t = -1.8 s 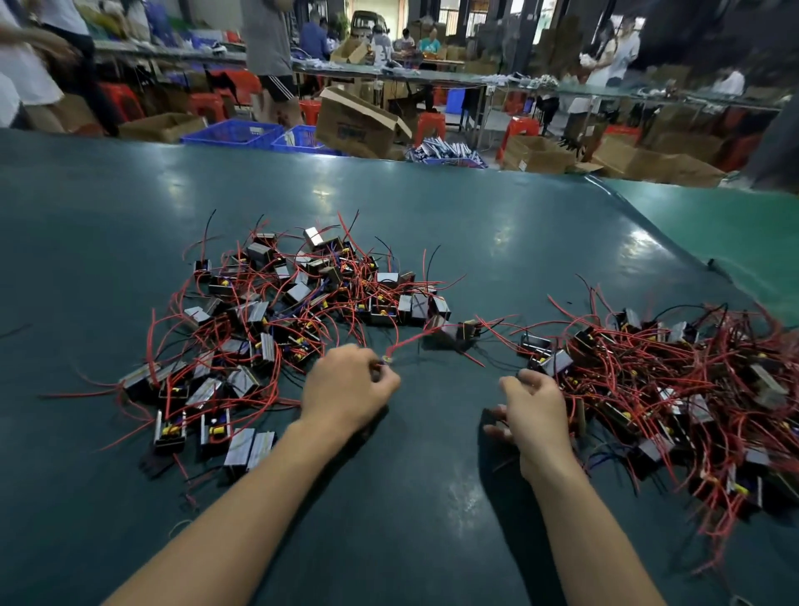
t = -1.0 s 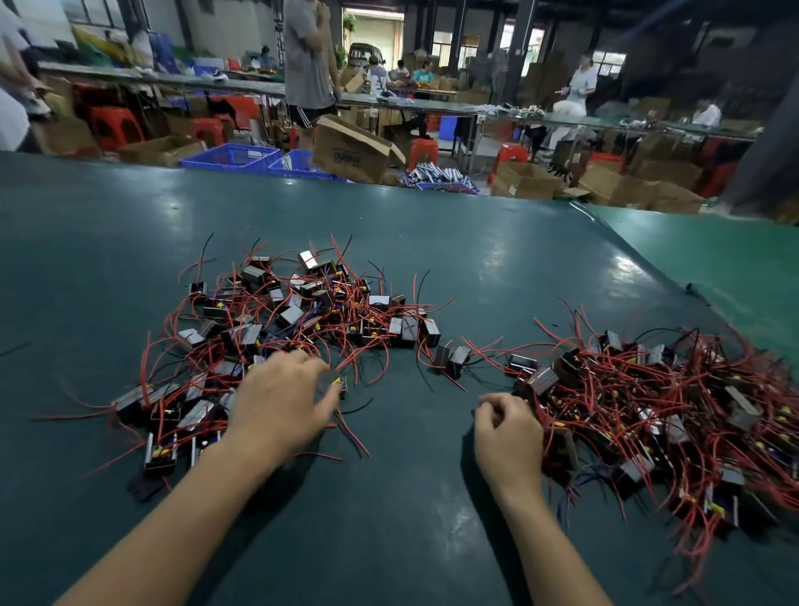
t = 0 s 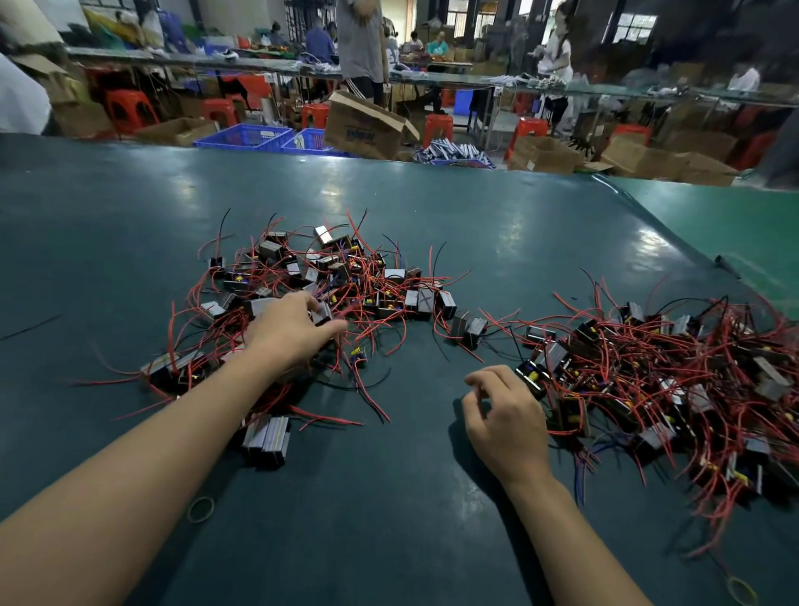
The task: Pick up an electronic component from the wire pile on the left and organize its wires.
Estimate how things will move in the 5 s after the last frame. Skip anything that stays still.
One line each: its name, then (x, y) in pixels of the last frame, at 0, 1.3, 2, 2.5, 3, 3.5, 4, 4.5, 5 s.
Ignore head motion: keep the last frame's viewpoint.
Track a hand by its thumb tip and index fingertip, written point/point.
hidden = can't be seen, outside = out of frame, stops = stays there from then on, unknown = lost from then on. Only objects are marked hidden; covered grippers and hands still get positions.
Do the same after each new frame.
black module with yellow part and red wires: (318, 315) (445, 373) (433, 402) (426, 398) (443, 422) (453, 445) (468, 435) (447, 440) (431, 453)
black module with yellow part and red wires: hidden hidden hidden (394, 316) (371, 298) (389, 408) (394, 424) (391, 421) (406, 431)
left hand: (350, 321)/(319, 310) (435, 375)/(441, 364) (387, 314)/(391, 302) (397, 325)/(385, 317) (377, 315)/(358, 282) (414, 394)/(423, 381) (417, 377)/(418, 378) (406, 364)/(409, 366) (425, 371)/(423, 375)
right hand: (472, 391)/(469, 385) (442, 394)/(454, 351) (444, 418)/(443, 406) (451, 423)/(434, 403) (459, 412)/(456, 420) (457, 402)/(453, 389) (475, 392)/(470, 358) (438, 371)/(432, 346) (434, 383)/(440, 374)

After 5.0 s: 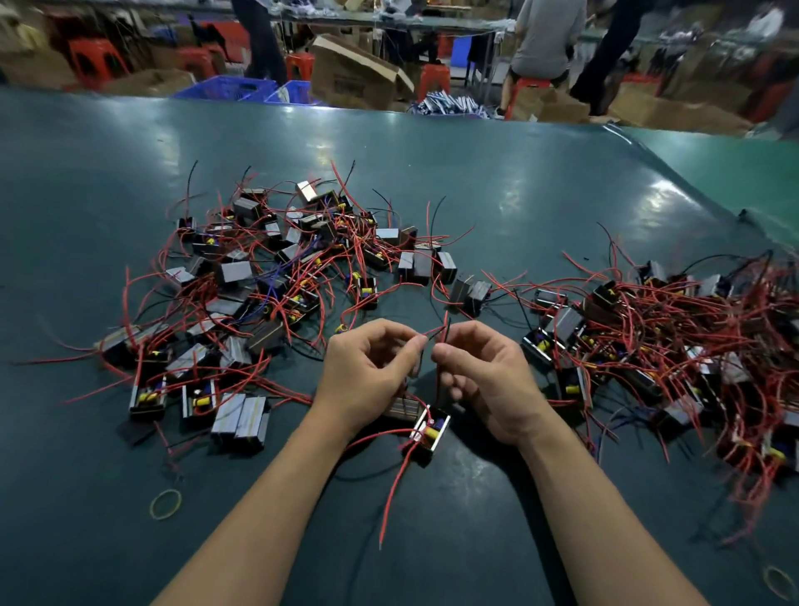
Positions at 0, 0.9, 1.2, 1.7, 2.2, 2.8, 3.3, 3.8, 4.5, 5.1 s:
black module with yellow part and red wires: (429, 432) (421, 423) (434, 431) (437, 436) (422, 427) (418, 441) (415, 435) (414, 429) (417, 433) (416, 418)
black module with yellow part and red wires: (402, 409) (394, 395) (416, 393) (406, 420) (399, 405) (399, 406) (396, 408) (398, 406) (392, 404) (385, 405)
left hand: (422, 341)/(420, 345) (372, 334)/(380, 304) (365, 311)/(368, 300) (442, 362)/(442, 355) (421, 345)/(422, 341) (407, 333)/(407, 334) (411, 336)/(415, 333) (418, 342)/(416, 344) (414, 342)/(416, 344) (402, 337)/(400, 332)
right hand: (433, 354)/(440, 344) (455, 335)/(455, 333) (458, 333)/(454, 329) (445, 341)/(440, 329) (450, 332)/(449, 323) (450, 337)/(446, 327) (452, 342)/(448, 323) (453, 337)/(454, 332) (466, 320)/(443, 323) (448, 339)/(456, 336)

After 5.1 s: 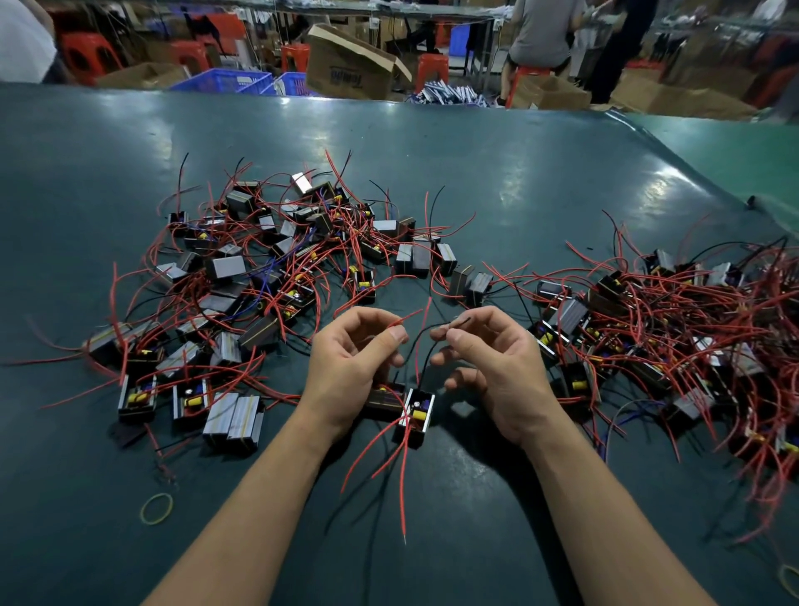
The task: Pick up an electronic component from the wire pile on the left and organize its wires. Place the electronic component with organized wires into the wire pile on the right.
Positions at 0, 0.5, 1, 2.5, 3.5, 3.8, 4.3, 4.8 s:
black module with yellow part and red wires: (416, 415) (436, 393) (434, 398) (427, 284) stops
black module with yellow part and red wires: (383, 402) (371, 387) (365, 383) (372, 384) (386, 403) (391, 398) (389, 397) (416, 386)
black module with blue and brown wires: hidden hidden hidden hidden (483, 389) (488, 381) (505, 364) (492, 352)
left hand: (400, 332)/(398, 327) (360, 311)/(363, 309) (350, 311)/(351, 309) (362, 322)/(357, 317) (384, 317)/(371, 288) (443, 368)/(426, 362) (405, 332)/(404, 346) (424, 338)/(422, 334)
right hand: (447, 333)/(456, 330) (483, 327)/(484, 319) (431, 358)/(451, 356) (294, 222)/(282, 209) (458, 334)/(466, 312) (476, 325)/(477, 310) (520, 297)/(507, 312) (532, 294)/(507, 313)

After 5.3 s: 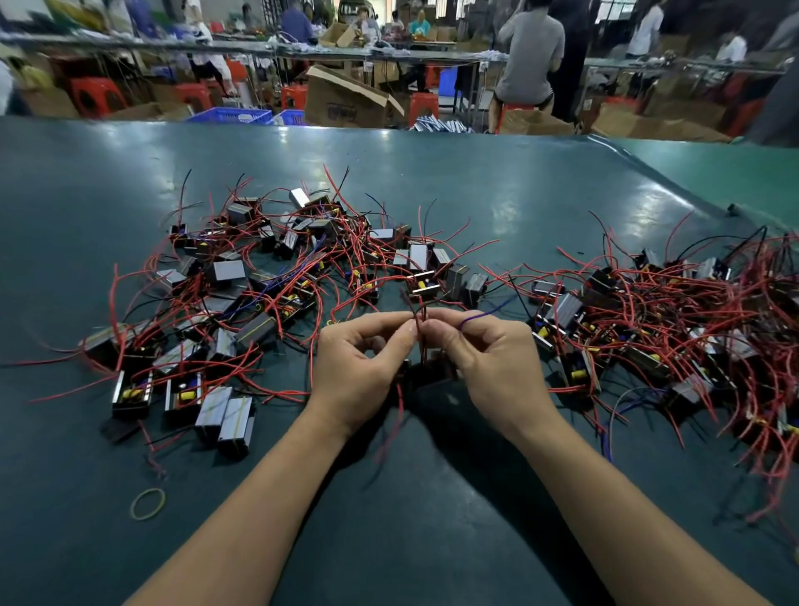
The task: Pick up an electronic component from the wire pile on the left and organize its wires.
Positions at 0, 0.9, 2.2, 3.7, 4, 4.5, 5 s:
black module with yellow part and red wires: (402, 375) (386, 363) hidden (397, 377) (389, 382) stops
black module with blue and brown wires: (429, 372) (426, 372) (418, 389) (424, 386) (425, 389) (439, 367) (428, 358)
left hand: (417, 323)/(430, 314) (419, 326)/(420, 320) (417, 329)/(424, 316) (416, 319)/(423, 319) (398, 308)/(405, 305) (388, 307)/(394, 302) (417, 325)/(421, 315)
right hand: (425, 323)/(421, 312) (442, 315)/(446, 311) (432, 327)/(439, 332) (445, 330)/(444, 321) (435, 338)/(436, 329) (452, 315)/(451, 322) (433, 284)/(434, 285)

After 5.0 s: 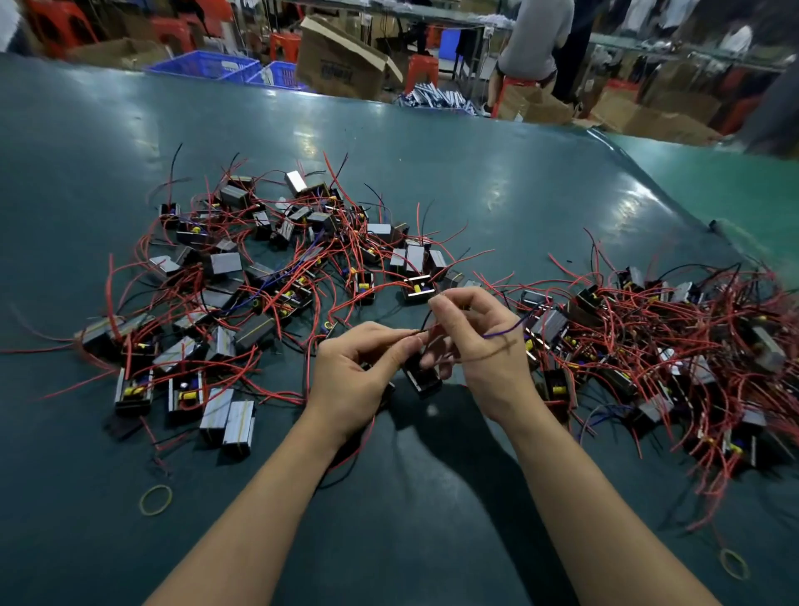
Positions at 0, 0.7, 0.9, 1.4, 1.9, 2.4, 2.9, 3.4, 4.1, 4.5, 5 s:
black module with blue and brown wires: (423, 374) (411, 410) (415, 406) (411, 402) stops
left hand: (415, 341)/(420, 330) (418, 353)/(422, 336) (421, 354)/(426, 343) (412, 350)/(420, 338) (418, 354)/(418, 345) (418, 354)/(420, 345) (421, 356)/(426, 346) (416, 356)/(420, 345) (413, 353)/(420, 347) (418, 354)/(423, 342) (412, 342)/(417, 334)
right hand: (433, 302)/(434, 305) (438, 346)/(439, 344) (441, 346)/(442, 341) (440, 342)/(438, 343) (438, 343)/(435, 345) (435, 347)/(433, 347) (433, 350)/(435, 351) (430, 351)/(431, 353) (428, 350)/(426, 354) (430, 344)/(429, 362) (461, 385)/(482, 327)

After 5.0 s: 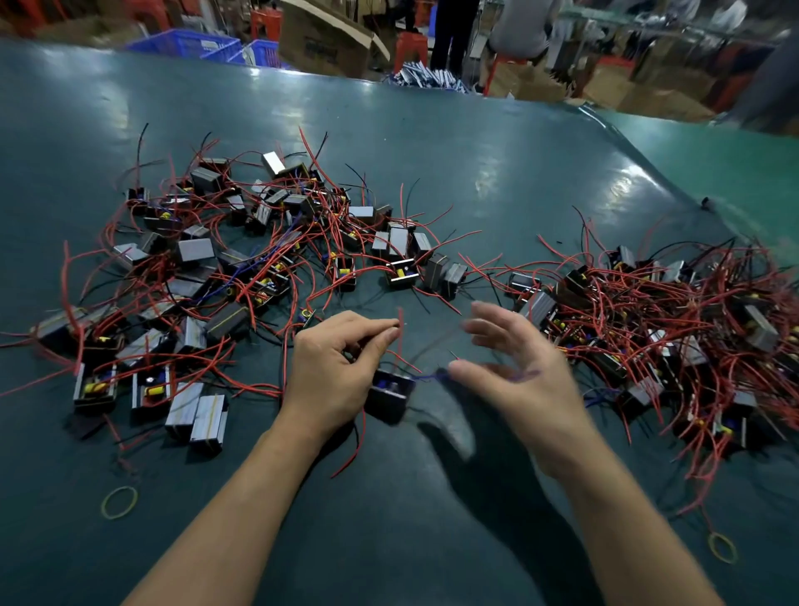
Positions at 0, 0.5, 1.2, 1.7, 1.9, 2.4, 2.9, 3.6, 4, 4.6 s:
black module with yellow part and red wires: hidden hidden hidden hidden hidden hidden hidden hidden (341, 357) (357, 375)
left hand: (392, 329)/(397, 321) (374, 337)/(386, 337) (391, 336)/(398, 329) (392, 337)/(399, 330) (387, 334)/(396, 327) (392, 337)/(399, 331) (394, 341)/(401, 335) (393, 334)/(399, 331) (384, 324)/(391, 312) (351, 315)/(360, 302)
right hand: (443, 373)/(464, 311) (379, 319)/(376, 309) (406, 330)/(403, 329) (404, 332)/(402, 348) (399, 323)/(406, 341) (420, 342)/(420, 324) (426, 348)/(423, 344) (402, 328)/(408, 349) (402, 311)/(404, 351) (410, 331)/(410, 327)

